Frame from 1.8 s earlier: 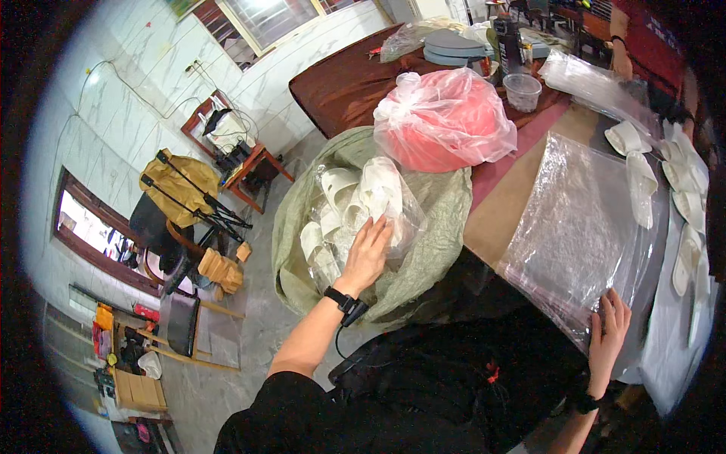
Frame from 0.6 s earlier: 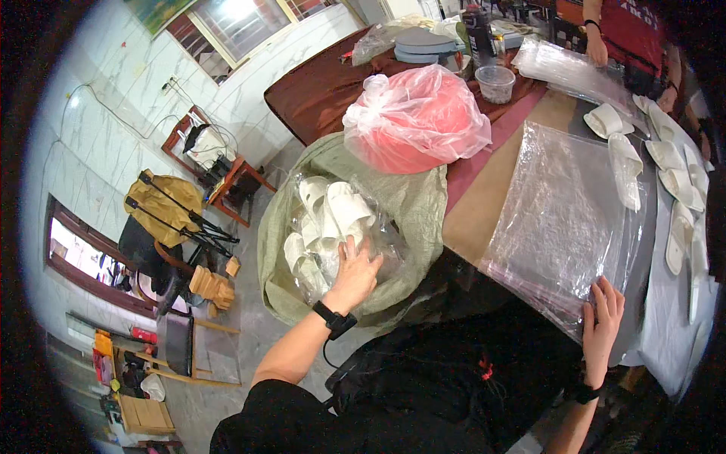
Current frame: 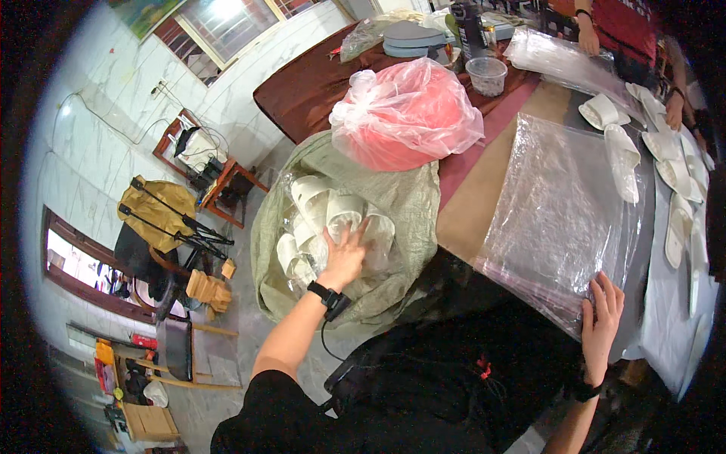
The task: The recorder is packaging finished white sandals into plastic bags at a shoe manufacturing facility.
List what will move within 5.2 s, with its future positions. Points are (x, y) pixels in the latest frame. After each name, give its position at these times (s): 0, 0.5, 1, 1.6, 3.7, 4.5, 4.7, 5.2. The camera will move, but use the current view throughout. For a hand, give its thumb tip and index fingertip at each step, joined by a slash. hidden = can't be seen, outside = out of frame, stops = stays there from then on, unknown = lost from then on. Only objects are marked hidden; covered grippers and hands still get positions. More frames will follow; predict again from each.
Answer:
bagged pair of white sandals: (357, 225) (362, 221) (324, 238) (153, 427) stops
clear plastic bag: (552, 218) (552, 218) (552, 218) (447, 215) (253, 303) (263, 301) (263, 304) (267, 309)
left hand: (358, 259)/(372, 244) (375, 252)/(388, 230) (349, 273)/(355, 250) (290, 328)/(284, 295) (249, 211)/(252, 226) (202, 424)/(184, 407) (201, 425)/(178, 403) (287, 398)/(288, 369)

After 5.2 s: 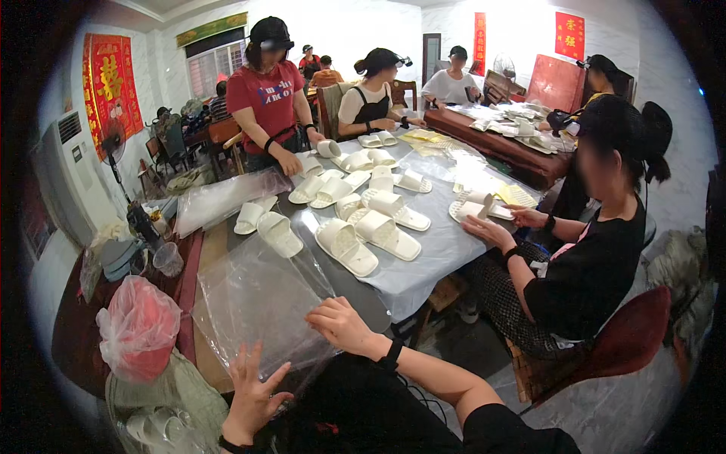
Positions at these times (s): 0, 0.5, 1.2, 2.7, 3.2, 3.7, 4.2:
clear plastic bag: (267, 309) (263, 318) (264, 326) (267, 334) (266, 332) stops
left hand: (287, 398)/(288, 369) (293, 393)/(292, 372) (270, 380)/(274, 356) (271, 392)/(283, 375) (273, 393)/(279, 369) (275, 392)/(283, 371) (278, 393)/(285, 373)
right hand: (314, 326)/(310, 320) (314, 329)/(314, 324) (330, 362)/(315, 351) (328, 368)/(322, 344) stops

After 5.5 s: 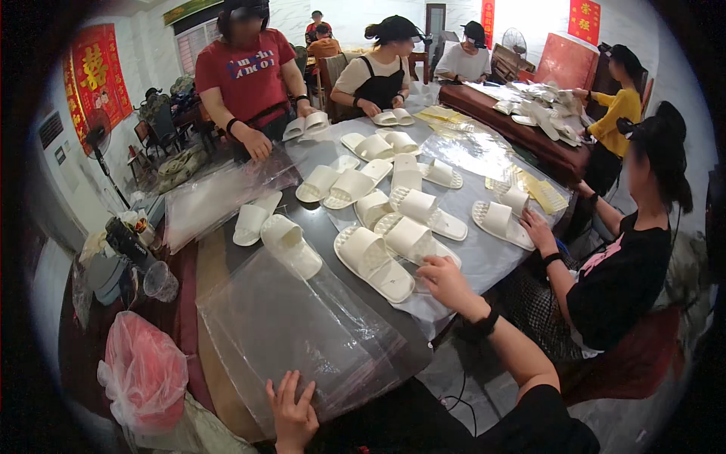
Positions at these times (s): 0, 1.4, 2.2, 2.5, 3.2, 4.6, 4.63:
pair of white sandals: (395, 254) (372, 246) (402, 334) (382, 400) (335, 328) (311, 318) (312, 317)
clear plastic bag: (289, 335) (289, 335) (292, 334) (284, 326) (321, 334) (313, 331) (315, 329)
left hand: (304, 400)/(311, 380) (310, 402)/(317, 384) (310, 390)/(300, 357) (319, 387)/(309, 354) (368, 403)/(379, 377) (346, 410)/(336, 382) (345, 410)/(335, 381)
right hand: (424, 278)/(419, 271) (379, 263)/(365, 252) (437, 346)/(415, 323) (418, 401)/(398, 389) (350, 344)/(340, 327) (324, 363)/(312, 336) (322, 364)/(309, 336)

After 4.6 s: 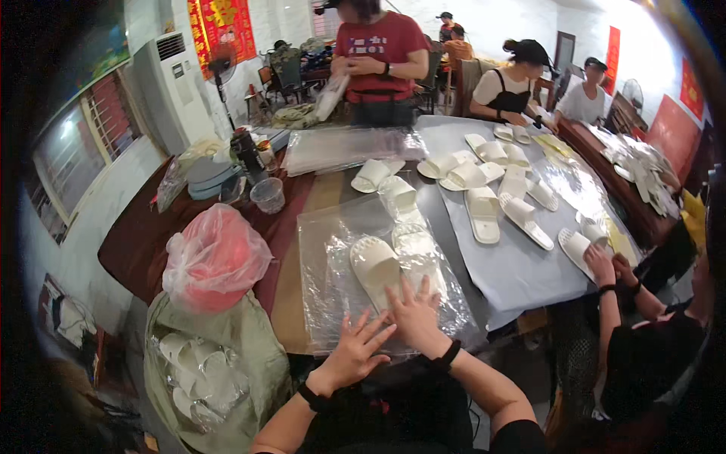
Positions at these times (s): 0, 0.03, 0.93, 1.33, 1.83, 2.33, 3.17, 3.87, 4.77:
pair of white sandals: (397, 270) (398, 269) (397, 276) (397, 276) (397, 276) (397, 280) (395, 281) (373, 287) (121, 346)
clear plastic bag: (391, 284) (393, 283) (396, 294) (401, 291) (402, 293) (396, 286) (396, 283) (373, 287) (118, 351)
left hand: (389, 360)/(397, 328) (388, 359)/(396, 328) (352, 354)/(373, 341) (346, 363)/(376, 347) (351, 364)/(367, 348) (346, 328)/(350, 325) (380, 344)/(389, 309) (342, 319)/(349, 300) (142, 391)/(143, 385)
right hand: (388, 315)/(390, 287) (385, 314)/(387, 286) (472, 352)/(461, 337) (472, 330)/(450, 315) (462, 332)/(455, 322) (463, 306)/(465, 303) (445, 297)/(444, 307) (414, 337)/(407, 318) (432, 326)/(422, 309)

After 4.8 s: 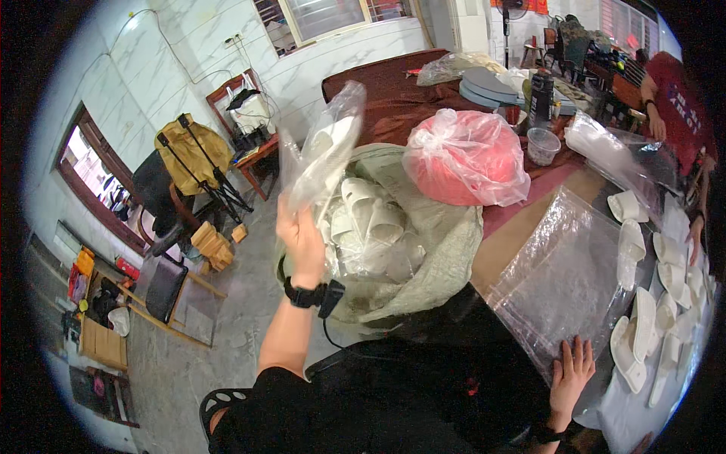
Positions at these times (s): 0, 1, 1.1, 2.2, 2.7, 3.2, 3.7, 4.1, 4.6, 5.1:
pair of white sandals: (323, 153) (318, 206) (319, 206) (358, 207) stops
clear plastic bag: (321, 153) (320, 201) (321, 202) (358, 207) stops
green woven sack: (386, 238) (386, 238) (386, 238) (363, 239) (357, 240) (389, 240) stops
clear plastic bag: (561, 284) (561, 284) (561, 284) (561, 284) (561, 284) (566, 292) (575, 297) (571, 291) (576, 283) (568, 283)
left hand: (304, 201)/(310, 198) (341, 215)/(331, 201) (344, 215)/(332, 202) (262, 205)/(255, 190) (247, 229)/(231, 216) (344, 231)/(349, 200) (513, 330)/(535, 328) (518, 312)/(539, 312) stops
right hand: (557, 366)/(567, 347) (565, 368)/(573, 353) (566, 368)/(573, 353) (558, 368)/(567, 350) (558, 359)/(565, 342) (572, 361)/(575, 356) (578, 362)/(580, 360) (582, 362)/(584, 360) (579, 360)/(583, 352) (614, 353)/(637, 340)

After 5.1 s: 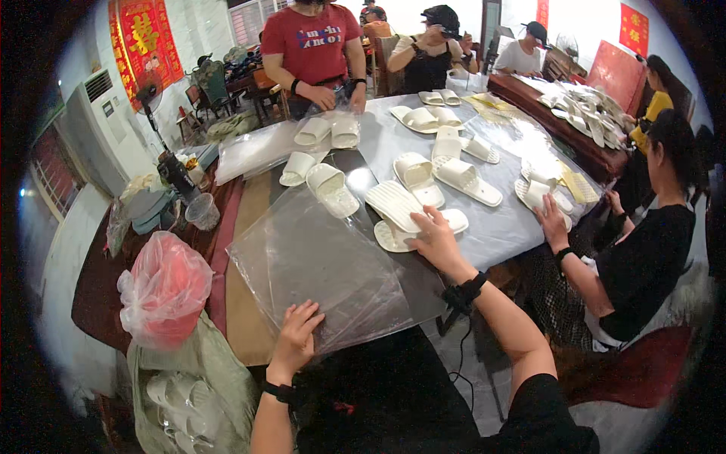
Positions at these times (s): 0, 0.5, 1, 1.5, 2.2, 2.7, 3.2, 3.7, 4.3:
clear plastic bag: (312, 270) (313, 268) (311, 265) (313, 267) (307, 266) (304, 270) (320, 274) (348, 295) (359, 294)
white sandal: (395, 205) (431, 192) (412, 194) (408, 202) (428, 203) (417, 245) (399, 285) (379, 261) (384, 248)
white sandal: (417, 230) (417, 230) (417, 230) (411, 240) (418, 238) (411, 291) (376, 328) (348, 290) (347, 278)
left hand: (307, 330)/(322, 316) (306, 330)/(321, 317) (306, 330)/(321, 316) (309, 330)/(322, 316) (311, 327)/(319, 304) (319, 324)/(315, 289) (342, 334)/(353, 297) (376, 358)/(401, 324) (387, 383)/(410, 353)
right hand: (412, 242)/(415, 214) (460, 194)/(453, 205) (454, 194)/(453, 182) (421, 231)/(416, 226) (437, 234)/(432, 229) (451, 288)/(436, 268) (401, 328)/(390, 308) (375, 293)/(367, 274) (360, 287)/(359, 260)

